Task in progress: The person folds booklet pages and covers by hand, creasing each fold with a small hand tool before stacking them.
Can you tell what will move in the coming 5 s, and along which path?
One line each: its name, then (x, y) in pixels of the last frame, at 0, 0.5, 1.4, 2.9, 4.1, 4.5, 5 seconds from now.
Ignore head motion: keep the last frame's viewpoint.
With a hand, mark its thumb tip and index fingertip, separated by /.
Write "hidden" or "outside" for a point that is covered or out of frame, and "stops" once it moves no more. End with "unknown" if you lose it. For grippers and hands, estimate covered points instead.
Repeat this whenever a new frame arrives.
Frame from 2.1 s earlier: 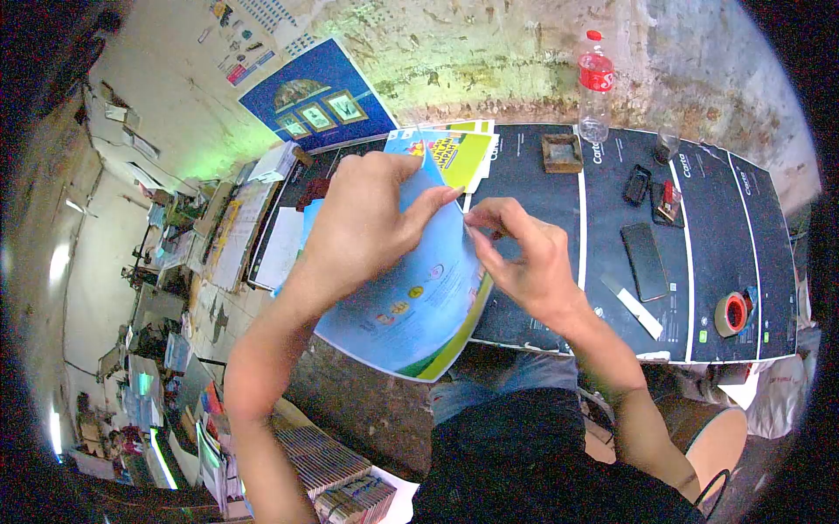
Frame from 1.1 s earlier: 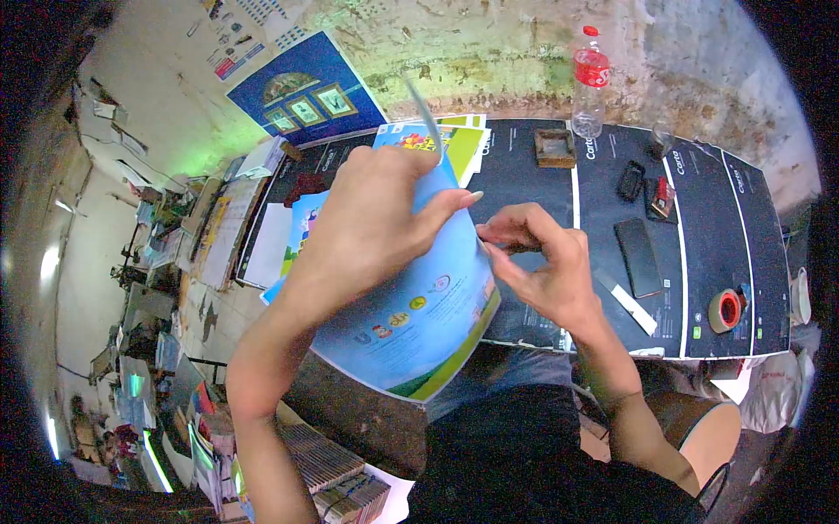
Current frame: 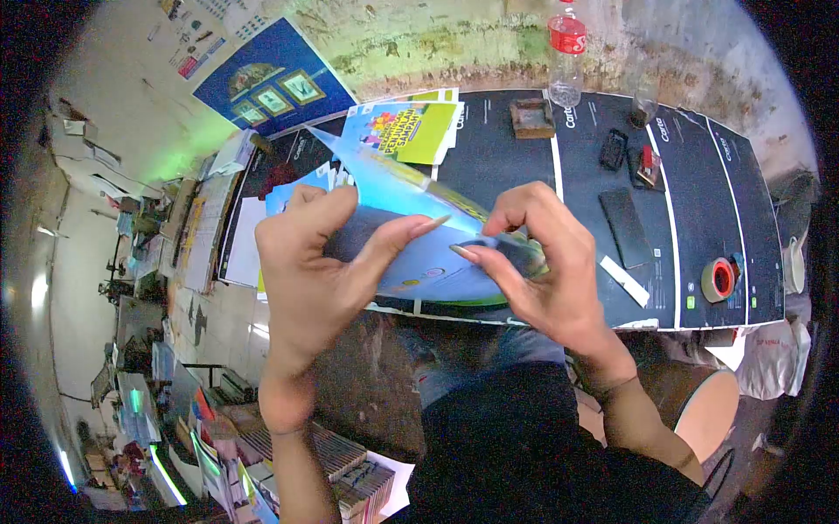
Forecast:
blue and green booklet: (422, 242) (416, 261) (400, 277) (434, 246) (425, 247) (432, 240) (438, 237)
flat blade tool with white handle: (620, 278) (620, 278) (620, 278) (603, 267) (456, 253) stops
left hand: (410, 220)/(379, 225) (409, 246)/(358, 265) (400, 201)/(371, 214) (412, 207)/(401, 204) (415, 212)/(406, 224) (420, 214)/(414, 223) (425, 218)/(421, 224)
right hand: (470, 254)/(496, 228) (463, 272)/(490, 244) (445, 239)/(448, 225) (606, 272)/(607, 241) (453, 280)/(448, 241) (457, 280)/(451, 243) (459, 283)/(453, 247)

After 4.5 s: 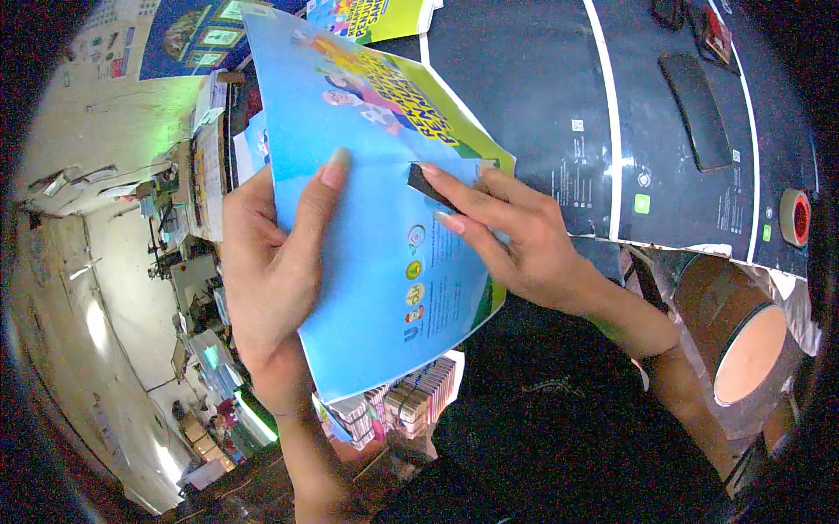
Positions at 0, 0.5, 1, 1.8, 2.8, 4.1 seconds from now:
blue and green booklet: (380, 190) (388, 185) (401, 171) (350, 201) (352, 188) (501, 173)
flat blade tool with white handle: (439, 193) (443, 199) (455, 174) (411, 170) (404, 181) (487, 96)
left hand: (338, 159)/(347, 164) (345, 166)/(358, 164) (336, 155)/(350, 158) (292, 176)/(316, 182) (291, 163)/(314, 164) (492, 190)/(439, 160)
right hand: (453, 223)/(430, 169) (456, 229)/(435, 176) (459, 199)/(458, 142) (422, 187)/(389, 134) (438, 213)/(410, 159) (467, 163)/(474, 142)

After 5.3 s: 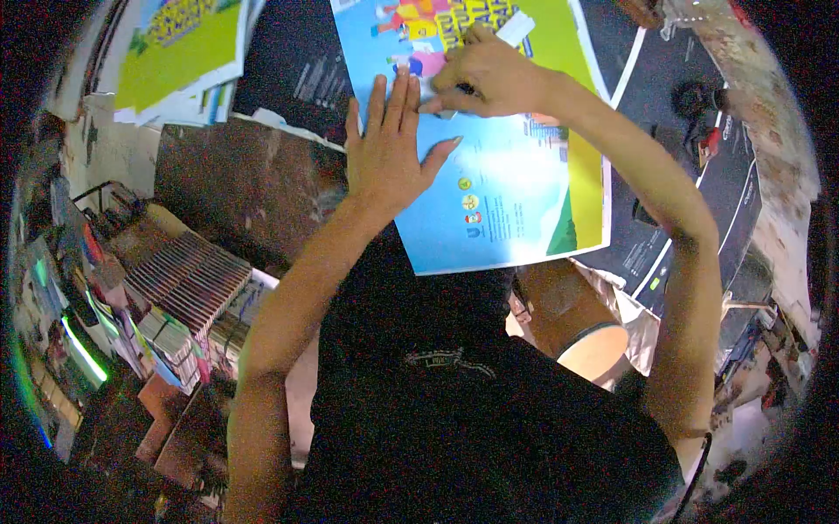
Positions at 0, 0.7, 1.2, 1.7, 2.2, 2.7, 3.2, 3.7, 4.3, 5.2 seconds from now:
blue and green booklet: (478, 131) (482, 134) (480, 135) (481, 133) (488, 130) (493, 115) (493, 116) (490, 118) (502, 118) (533, 116)
flat blade tool with white handle: (496, 46) (536, 50) (512, 44) (499, 41) (586, 75) (580, 156) (577, 155) (577, 156) (587, 157) (609, 162)
left hand: (453, 142)/(412, 79) (460, 150)/(430, 88) (462, 147)/(414, 76) (461, 148)/(411, 75) (458, 133)/(447, 97) (458, 114)/(440, 109) (458, 112)/(444, 102) (453, 108)/(442, 107) (454, 113)/(449, 107) (565, 1)/outside
right hand: (442, 107)/(452, 93) (451, 95)/(464, 79) (442, 102)/(451, 82) (439, 105)/(448, 94) (506, 82)/(525, 75) (510, 150)/(522, 112) (510, 149)/(522, 112) (513, 150)/(524, 113) (516, 151)/(526, 114) (549, 144)/(565, 122)

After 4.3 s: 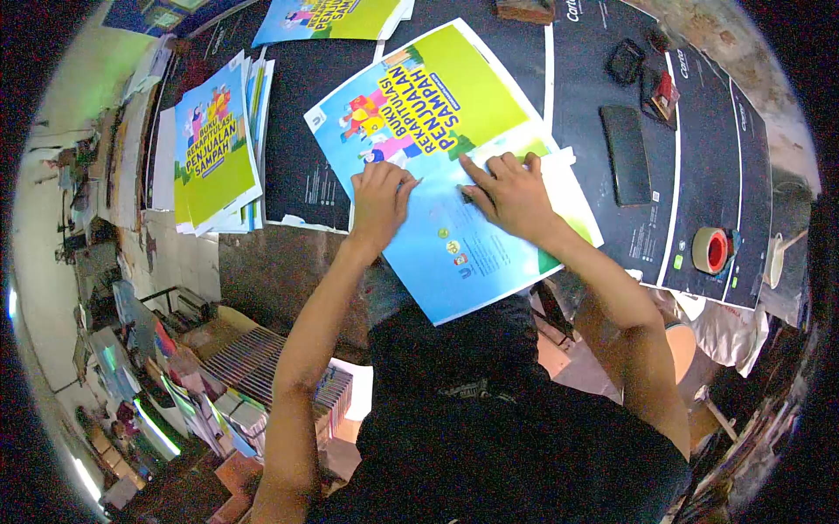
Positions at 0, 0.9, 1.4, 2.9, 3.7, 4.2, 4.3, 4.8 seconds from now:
flat blade tool with white handle: (531, 170) (549, 166) (527, 94) (488, 100) (570, 68) (576, 95) stops
left hand: (412, 182)/(407, 179) (438, 58)/(424, 53) (496, 191)/(464, 153) (498, 193)/(479, 155) (484, 170)/(467, 148) (478, 148)/(471, 146) stops
right hand: (469, 192)/(465, 159) (488, 175)/(495, 150) (469, 135)/(484, 120) (465, 141)/(480, 128) (495, 80)/(510, 79) (513, 129)/(507, 103) (507, 134)/(504, 110) (505, 135)/(504, 110)

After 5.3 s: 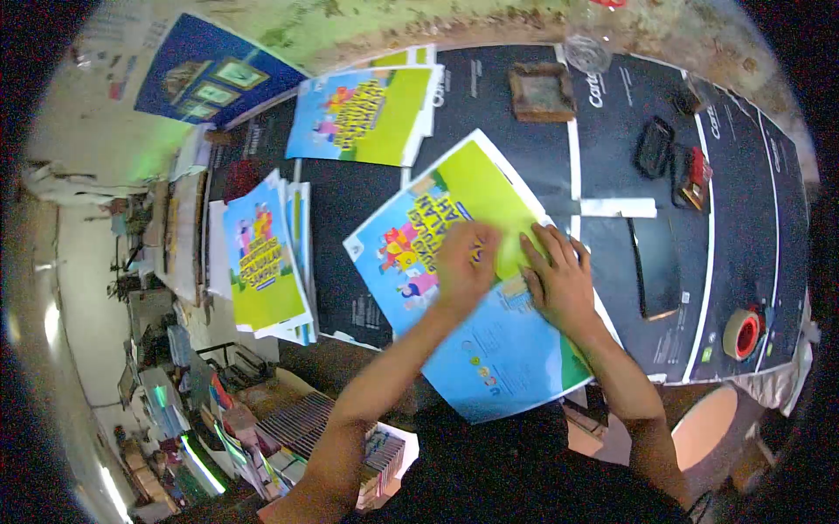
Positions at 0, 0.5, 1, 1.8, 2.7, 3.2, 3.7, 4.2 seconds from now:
blue and green booklet: (478, 282) (487, 283) (470, 297) (446, 364) (354, 122) (348, 121) (326, 121) (324, 123)
left hand: (498, 231)/(494, 231) (499, 81)/(489, 79) (400, 364)/(387, 345) (326, 382)/(308, 355) (272, 201)/(263, 185) (349, 164)/(338, 139) (297, 106)/(273, 92) (264, 213)/(245, 207)
right hand: (528, 271)/(527, 237) (527, 274)/(527, 243) (549, 255)/(573, 228) (603, 354)/(584, 351) unknown

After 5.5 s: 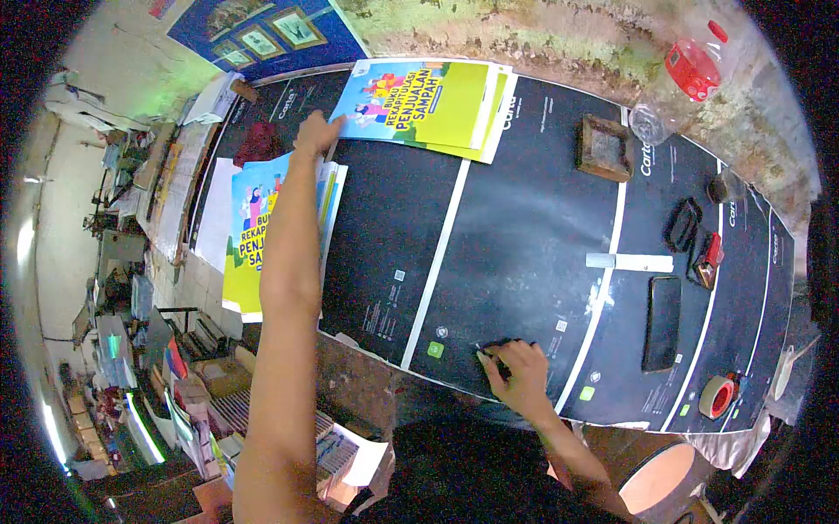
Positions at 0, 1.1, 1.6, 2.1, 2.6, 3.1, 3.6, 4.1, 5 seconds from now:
blue and green booklet: (413, 102) (455, 104) (470, 88) hidden (453, 318) stops
left hand: (344, 118)/(318, 113) (397, 99)/(381, 76) (429, 81)/(413, 65) (99, 395)/(76, 325) (380, 293)/(375, 286) (377, 290)/(372, 284) (379, 291)/(371, 285) (380, 292)/(373, 286) (367, 291)/(372, 292)
right hand: (483, 361)/(490, 356) (482, 364)/(492, 360) (483, 364)/(493, 359) (520, 416)/(581, 329) (535, 378)/(536, 383) stops

